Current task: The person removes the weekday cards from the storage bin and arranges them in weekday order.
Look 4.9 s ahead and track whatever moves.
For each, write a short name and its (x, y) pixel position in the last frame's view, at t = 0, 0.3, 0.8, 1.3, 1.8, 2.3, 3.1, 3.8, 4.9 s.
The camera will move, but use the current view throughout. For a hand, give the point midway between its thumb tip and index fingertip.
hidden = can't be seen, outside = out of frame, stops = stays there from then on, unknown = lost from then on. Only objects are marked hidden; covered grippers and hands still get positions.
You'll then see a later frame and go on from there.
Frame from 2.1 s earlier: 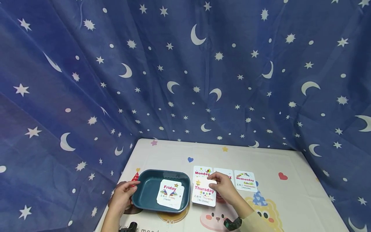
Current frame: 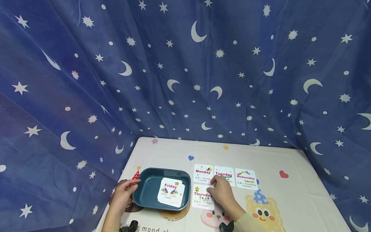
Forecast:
right hand: (208, 187) (208, 182) (202, 174) (190, 174) (175, 178) (166, 183) (165, 186) (167, 188) (166, 191)

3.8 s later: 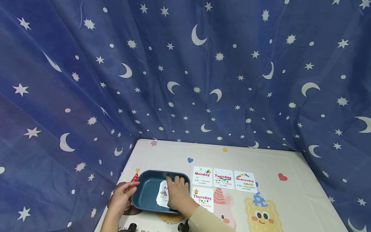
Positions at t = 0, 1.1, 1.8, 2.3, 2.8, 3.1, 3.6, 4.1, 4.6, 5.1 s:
white Friday card: (165, 194) (164, 195) (165, 197) (164, 196) (166, 193) (169, 192) (181, 189) (196, 189) (207, 191) (219, 197)
right hand: (167, 190) (165, 193) (165, 189) (165, 185) (167, 182) (171, 180) (183, 178) (198, 178) (209, 180) (220, 186)

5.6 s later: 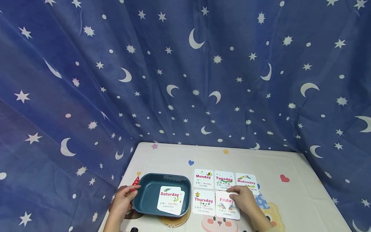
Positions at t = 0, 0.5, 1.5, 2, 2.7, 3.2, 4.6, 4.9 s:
right hand: (228, 193) (229, 194) (230, 195) (231, 192) (232, 183) (220, 181) (183, 180) (175, 183)

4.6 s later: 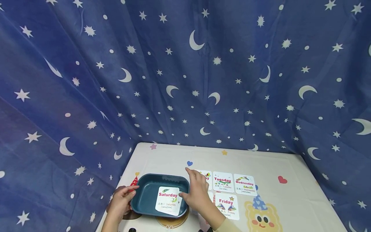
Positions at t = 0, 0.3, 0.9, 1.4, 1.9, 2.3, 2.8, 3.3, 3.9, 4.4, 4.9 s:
right hand: (182, 180) (174, 184) (167, 187) (165, 188) (163, 193) (165, 196) (165, 197) (165, 197) (164, 197) (166, 192) (167, 191)

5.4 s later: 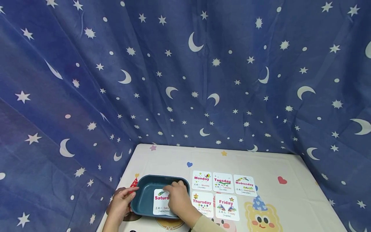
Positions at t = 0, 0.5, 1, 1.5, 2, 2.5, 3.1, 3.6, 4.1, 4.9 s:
white Saturday card: (164, 202) (165, 202) (165, 201) (163, 199) (163, 196) (166, 194) (177, 192) (192, 191) (202, 193) (226, 195)
right hand: (167, 193) (166, 192) (165, 191) (166, 189) (167, 186) (170, 184) (182, 182) (195, 181) (206, 181) (230, 185)

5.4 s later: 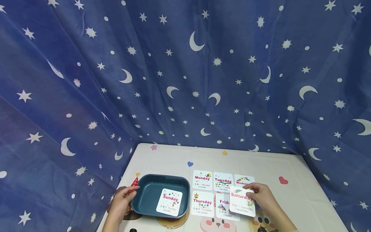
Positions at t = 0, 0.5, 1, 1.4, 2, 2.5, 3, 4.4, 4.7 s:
white Saturday card: (242, 201) (251, 207) stops
right hand: (244, 191) (251, 196) (253, 199) (253, 200) (253, 199) (252, 193) (242, 187) (199, 181) (186, 183)

